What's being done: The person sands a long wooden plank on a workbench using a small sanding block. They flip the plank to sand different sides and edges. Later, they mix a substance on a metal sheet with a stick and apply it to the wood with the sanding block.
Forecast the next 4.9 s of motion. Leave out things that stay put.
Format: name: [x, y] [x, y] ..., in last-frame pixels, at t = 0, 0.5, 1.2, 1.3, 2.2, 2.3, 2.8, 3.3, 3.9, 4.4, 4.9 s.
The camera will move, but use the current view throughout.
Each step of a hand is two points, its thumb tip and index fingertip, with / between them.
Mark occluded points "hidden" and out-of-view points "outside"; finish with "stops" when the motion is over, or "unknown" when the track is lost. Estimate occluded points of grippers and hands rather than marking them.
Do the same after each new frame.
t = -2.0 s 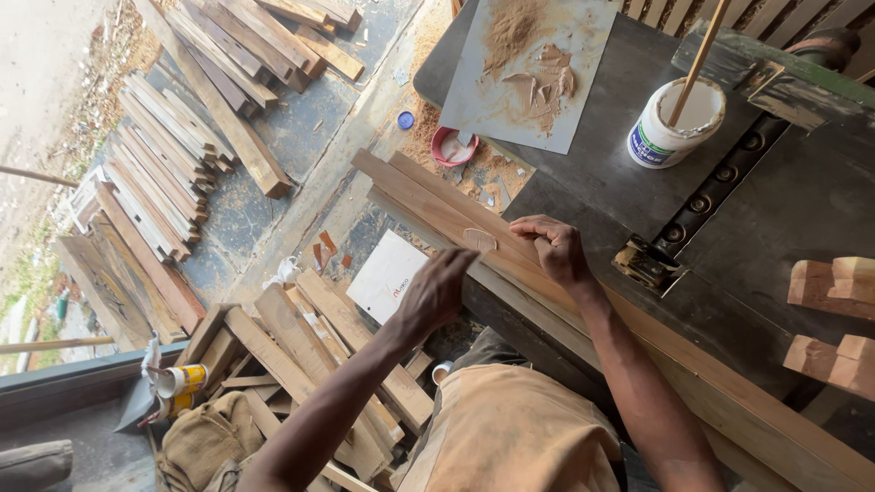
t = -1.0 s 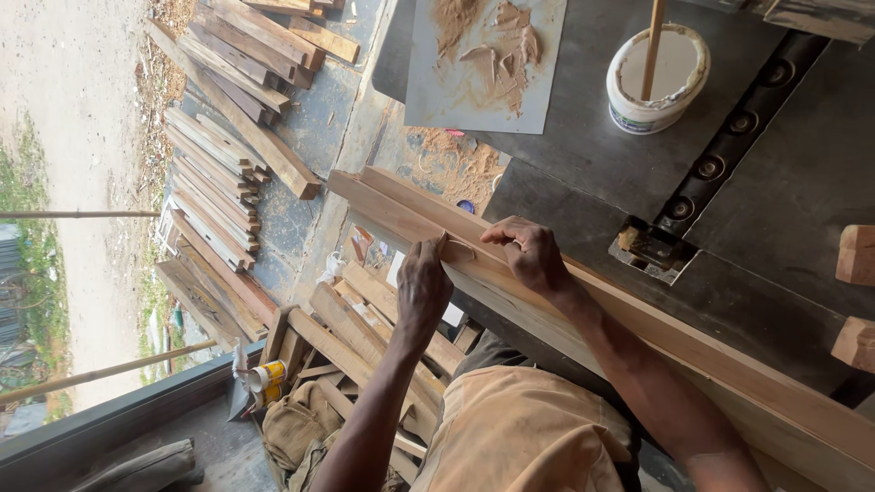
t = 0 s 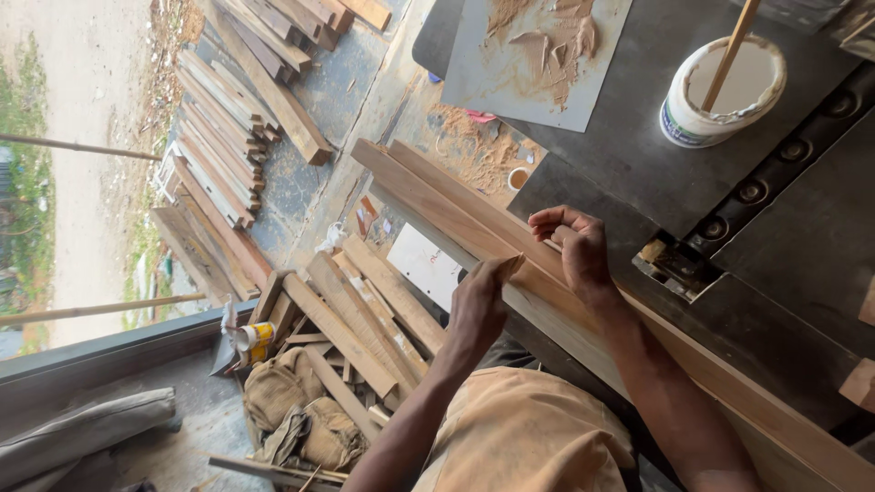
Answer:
small brown scraper card: [511, 264] [421, 290] [400, 307] [398, 305] [361, 347] [368, 347] [372, 351] [369, 322] [372, 319] [354, 323] [361, 320]
left hand: [493, 280]/[510, 256] [414, 295]/[429, 283] [389, 316]/[403, 304] [387, 318]/[404, 306] [359, 362]/[360, 344] [366, 364]/[369, 347] [372, 371]/[377, 357] [360, 341]/[365, 325] [365, 338]/[369, 319] [362, 342]/[336, 319] [362, 335]/[349, 311]
right hand: [556, 232]/[535, 219] [538, 237]/[518, 228] [530, 260]/[504, 241] [535, 261]/[512, 245] [452, 279]/[445, 231] [445, 261]/[431, 215] [430, 226]/[456, 222] [451, 240]/[466, 226] [441, 255]/[422, 217] [447, 254]/[428, 216] [426, 300]/[416, 272]

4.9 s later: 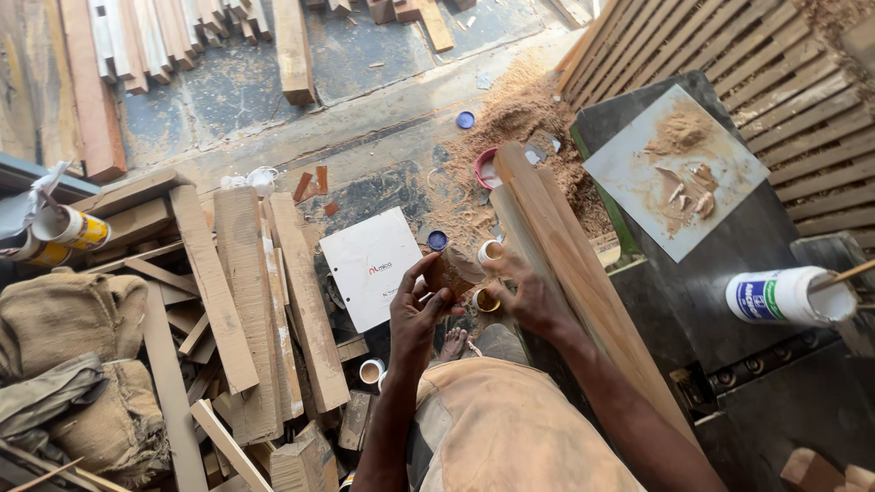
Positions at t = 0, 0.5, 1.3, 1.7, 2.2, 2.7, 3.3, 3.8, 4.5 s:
small brown scraper card: [453, 273] [487, 287] outside outside outside outside outside outside outside
left hand: [449, 290]/[435, 256] [473, 291]/[470, 271] [548, 293]/[538, 306] [539, 361]/[569, 380] [610, 468]/[641, 489] outside outside outside outside
right hand: [491, 291]/[490, 259] [489, 311]/[468, 295] outside outside outside outside outside outside outside

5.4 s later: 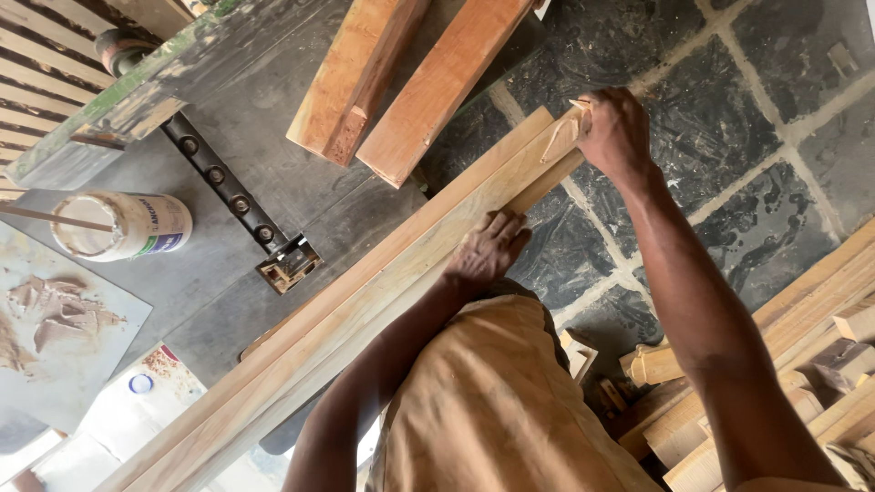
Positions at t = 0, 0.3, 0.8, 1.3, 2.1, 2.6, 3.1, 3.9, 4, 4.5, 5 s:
small brown scraper card: [581, 109] [579, 115] [558, 143] [635, 95] [634, 98] [643, 87] [663, 105] [373, 182] [361, 204] [358, 213] [342, 196]
long wooden plank with tenons: [376, 284] [376, 284] [376, 284] [376, 284] [342, 294] [347, 301] [363, 336] [338, 328] [339, 326] [331, 319] [324, 323]
left hand: [512, 245]/[526, 229] [521, 257]/[535, 238] [521, 251]/[538, 231] [236, 370]/[221, 367] [160, 460]/[164, 426] [154, 466]/[163, 440] [151, 475]/[183, 461] [134, 429]/[137, 476] [133, 430]/[138, 469] [138, 421]/[143, 454] [124, 434]/[135, 469]
right hand: [595, 114]/[589, 96] [595, 129]/[585, 119] [569, 147]/[560, 136] [646, 94]/[655, 80] [644, 99]/[647, 98] [657, 95]/[662, 90] [667, 106]/[671, 110] [379, 182]/[379, 187] [364, 204]/[385, 219] [356, 202]/[365, 224] [342, 187]/[341, 198]

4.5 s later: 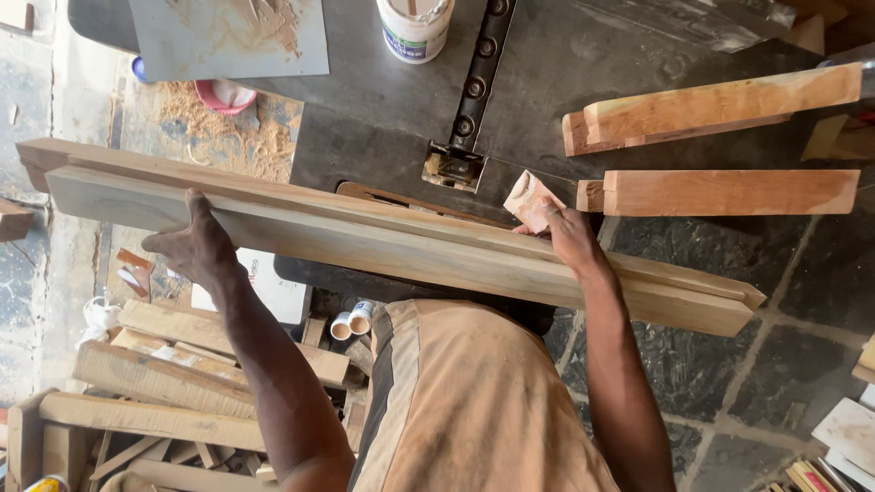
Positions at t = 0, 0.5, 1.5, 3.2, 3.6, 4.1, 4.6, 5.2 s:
small brown scraper card: [533, 202] [555, 189] [564, 190] [580, 243] [625, 270] [747, 281] [713, 260] [704, 272]
long wooden plank with tenons: [396, 242] [398, 242] [427, 225] [427, 225] [427, 225] [427, 225] [429, 229] [419, 226]
left hand: [198, 195]/[163, 221] [183, 197]/[154, 232] [224, 263]/[190, 269] [311, 306]/[271, 315] [205, 306]/[154, 300] [385, 196]/[354, 176] [384, 193]/[365, 191] [366, 191]/[356, 192]
right hand: [548, 197]/[523, 212] [572, 188]/[544, 186] [572, 196]/[547, 185] [585, 253]/[573, 253] [629, 282]/[640, 253] [748, 296]/[751, 274] [699, 278]/[717, 258] [718, 287]/[711, 270]

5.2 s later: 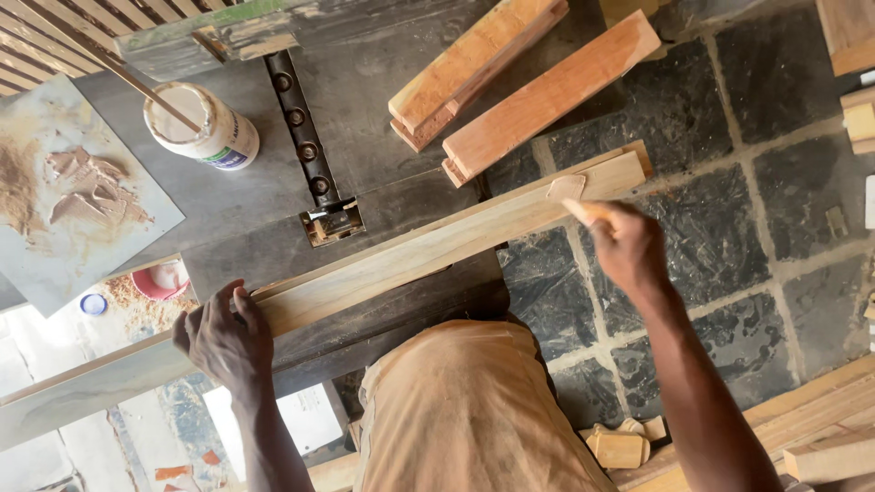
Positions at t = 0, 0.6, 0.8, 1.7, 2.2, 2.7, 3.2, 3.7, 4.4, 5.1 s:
small brown scraper card: [582, 212] [587, 176] [570, 182] [578, 177] [556, 192] [599, 186] [614, 181] [624, 168] [310, 254] [120, 219]
left hand: [237, 287]/[237, 290] [242, 287]/[243, 290] [240, 288]/[244, 291] [238, 291]/[242, 303] [257, 286]/[260, 275] [484, 374]/[484, 333] outside/[522, 455] [343, 376]/[303, 368] [168, 310]/[118, 303] [193, 292]/[145, 267]
right hand: [599, 220]/[588, 206] [595, 185]/[587, 169] [578, 190]/[570, 174] [594, 175]/[583, 174] [567, 196]/[550, 204] [613, 191]/[594, 202] [621, 182]/[609, 195] [657, 154]/[632, 163] [314, 254]/[305, 244] [128, 236]/[131, 229]

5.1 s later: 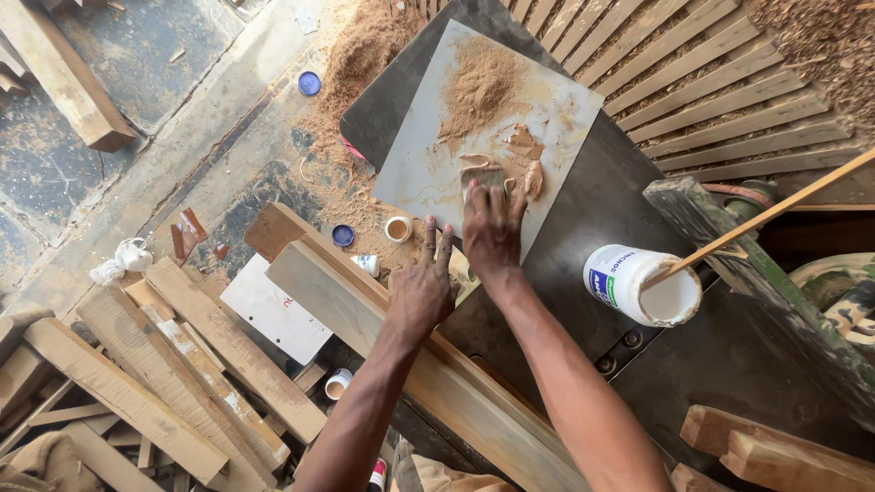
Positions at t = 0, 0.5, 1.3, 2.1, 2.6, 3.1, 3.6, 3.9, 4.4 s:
small brown scraper card: [481, 183] [487, 211] [544, 250] [537, 286] [538, 298] [539, 306] [554, 294] [550, 259] [537, 231]
left hand: [456, 289]/[445, 227] [463, 268]/[446, 209] [468, 220]/[466, 194] [463, 232]/[456, 209] [467, 222]/[456, 199] [458, 223]/[443, 205] [459, 222]/[433, 196] [460, 228]/[429, 206] [457, 227]/[432, 208]
right hand: [472, 203]/[475, 195] [483, 230]/[479, 239] [555, 254]/[555, 237] [551, 284]/[537, 276] [554, 293]/[532, 283] [557, 302]/[533, 285] [571, 287]/[555, 270] [572, 261]/[562, 248] [549, 242]/[547, 224]

